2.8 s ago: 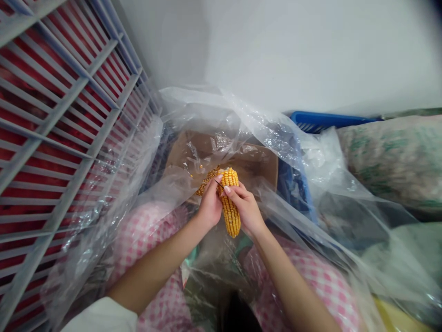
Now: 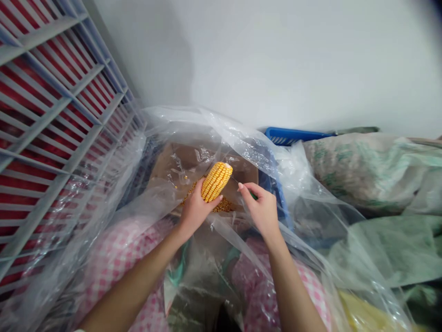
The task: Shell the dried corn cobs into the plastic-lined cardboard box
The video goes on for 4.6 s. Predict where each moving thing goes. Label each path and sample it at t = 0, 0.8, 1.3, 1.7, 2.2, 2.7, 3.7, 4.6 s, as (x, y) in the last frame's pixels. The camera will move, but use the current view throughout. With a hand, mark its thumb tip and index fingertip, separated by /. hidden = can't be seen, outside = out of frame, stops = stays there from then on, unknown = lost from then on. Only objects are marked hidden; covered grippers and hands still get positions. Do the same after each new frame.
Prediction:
dried yellow corn cob: (213, 185) (215, 186) (218, 195) (217, 208) (210, 205) (211, 203) hidden (214, 205)
small green-handled metal pick: (247, 191) (241, 188) (237, 188) (235, 188) (232, 188) (233, 189) (234, 188) (232, 193)
left hand: (221, 196)/(209, 180) (222, 197)/(209, 180) (222, 205)/(213, 189) (226, 210)/(217, 202) (224, 198)/(216, 192) (225, 198)/(215, 190) unknown

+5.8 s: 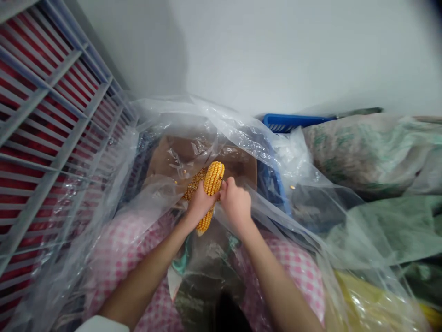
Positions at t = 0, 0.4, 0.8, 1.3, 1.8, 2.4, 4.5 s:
dried yellow corn cob: (210, 194) (196, 209) (187, 206) (182, 190) (192, 186) (202, 182) (207, 191)
small green-handled metal pick: (222, 181) (210, 190) (218, 177) (204, 185) (220, 176) stops
left hand: (220, 190)/(210, 186) (209, 197)/(202, 193) (203, 195)/(195, 191) (199, 174)/(186, 172) unknown
right hand: (224, 185)/(224, 190) (212, 191)/(210, 197) (221, 180)/(219, 186) (207, 185)/(202, 190) (222, 178)/(215, 180) (224, 175)/(220, 182) (222, 179)/(218, 187)

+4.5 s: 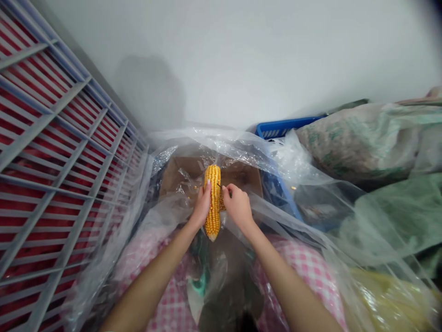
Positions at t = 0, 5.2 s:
right hand: (224, 188)/(223, 196) (225, 191)/(231, 201)

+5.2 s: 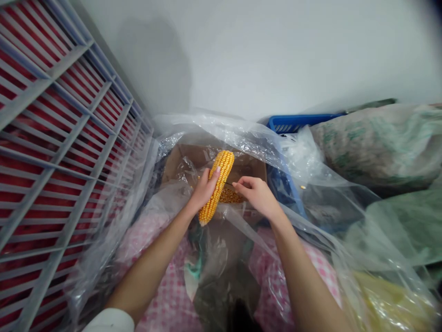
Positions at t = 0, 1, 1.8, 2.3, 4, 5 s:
small green-handled metal pick: (231, 184) (232, 178) (243, 173) (240, 177) (244, 175) (238, 177)
left hand: (218, 168)/(218, 179) (210, 164)/(217, 169) (214, 166)/(229, 176) (215, 166)/(229, 174) unknown
right hand: (233, 183)/(237, 194) (234, 177)/(236, 188) (237, 168)/(236, 177) (227, 175)/(227, 176) (233, 173)/(231, 174) (228, 176)/(229, 174)

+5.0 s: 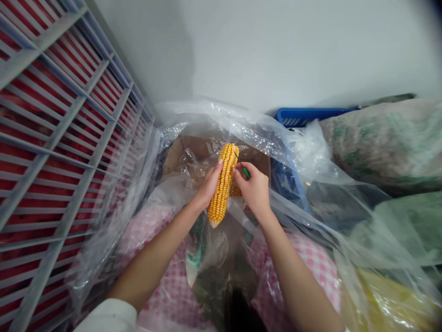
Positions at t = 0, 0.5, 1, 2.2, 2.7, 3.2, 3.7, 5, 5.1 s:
dried yellow corn cob: (223, 184) (218, 178) (215, 175) hidden (218, 182) (214, 178) (213, 176) (219, 181) (219, 181)
small green-handled metal pick: (244, 171) (235, 172) (232, 181) (233, 181) (228, 180) (225, 176) (235, 170) (228, 177) (228, 178)
left hand: (222, 161)/(230, 166) (212, 154)/(225, 161) (213, 155)/(216, 166) unknown
right hand: (235, 169)/(235, 167) (235, 171)/(232, 179) (233, 179)/(234, 192) (235, 180)/(238, 193) (228, 179)/(233, 196) (226, 177)/(226, 180) (236, 169)/(236, 183) (230, 178)/(232, 191) (230, 179)/(231, 191)

